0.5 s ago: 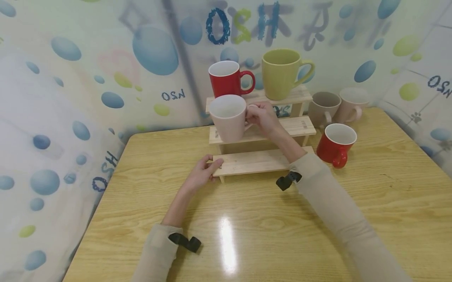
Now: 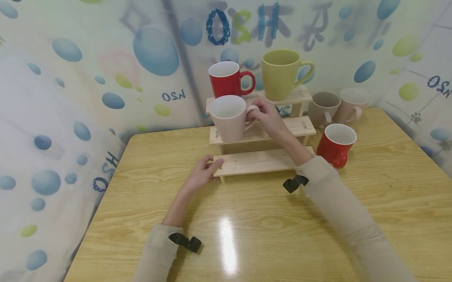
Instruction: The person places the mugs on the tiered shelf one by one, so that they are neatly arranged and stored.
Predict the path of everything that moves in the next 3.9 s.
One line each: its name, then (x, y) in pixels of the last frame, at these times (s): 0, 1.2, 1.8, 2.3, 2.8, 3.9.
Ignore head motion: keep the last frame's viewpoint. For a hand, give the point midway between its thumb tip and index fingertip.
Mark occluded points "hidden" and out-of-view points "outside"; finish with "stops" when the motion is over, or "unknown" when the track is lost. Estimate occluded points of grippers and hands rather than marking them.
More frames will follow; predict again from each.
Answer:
right hand: (245, 112) (276, 113) (299, 109) (330, 105) (362, 105) (352, 113)

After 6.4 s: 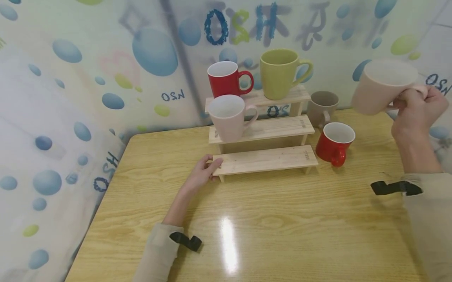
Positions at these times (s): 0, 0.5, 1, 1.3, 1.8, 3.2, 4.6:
pale pink mug: hidden (349, 92) (313, 112) (295, 118) (287, 114) (286, 112) (285, 111)

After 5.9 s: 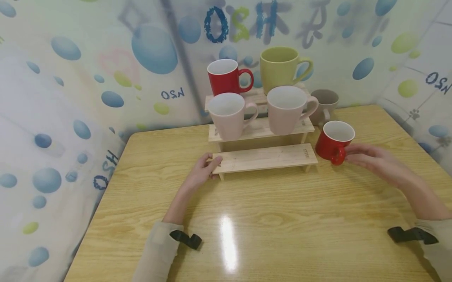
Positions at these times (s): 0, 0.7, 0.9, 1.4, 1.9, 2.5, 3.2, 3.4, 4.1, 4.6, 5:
red mug with white interior: (335, 141) (334, 141) (334, 141) (335, 140) (341, 141) (349, 147) (350, 142) (351, 140) (318, 151) (291, 155) (272, 156)
right hand: (342, 155) (334, 157) (333, 156) (330, 156) (349, 154) (363, 149) unknown

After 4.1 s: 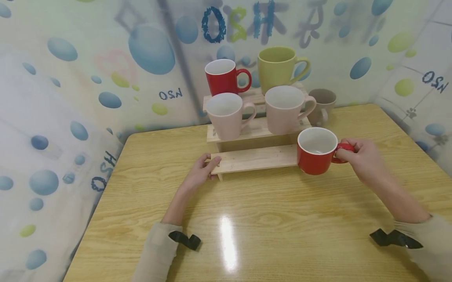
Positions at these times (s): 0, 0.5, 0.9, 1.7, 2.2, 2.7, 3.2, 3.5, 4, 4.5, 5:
red mug with white interior: (316, 150) (290, 155) (271, 156) (243, 155) (235, 154) stops
right hand: (335, 155) (305, 156) (287, 156) (261, 157) (250, 156) (248, 155) (249, 155) (248, 156) (246, 154) (256, 153) (275, 151)

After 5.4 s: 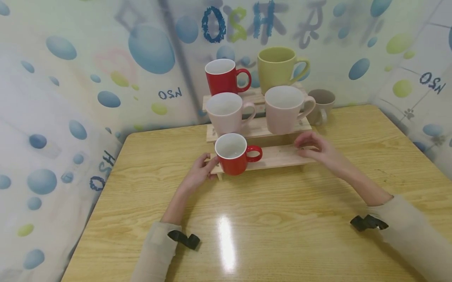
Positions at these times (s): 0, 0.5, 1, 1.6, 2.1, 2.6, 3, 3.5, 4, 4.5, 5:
gray-brown mug: (321, 106) (321, 106) (321, 106) (321, 106) (322, 105) (321, 110) (322, 114) (330, 121) (337, 121) (347, 122) (329, 136)
right hand: (294, 146) (316, 137) (327, 124) (320, 118) (315, 118) (323, 122) (331, 122) (347, 124) unknown

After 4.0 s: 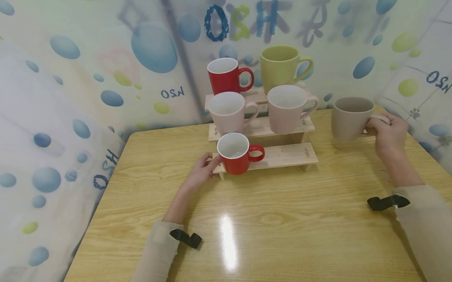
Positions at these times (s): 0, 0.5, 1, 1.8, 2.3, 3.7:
gray-brown mug: (341, 121) (351, 122) (333, 136) (303, 145) (297, 146) (292, 147)

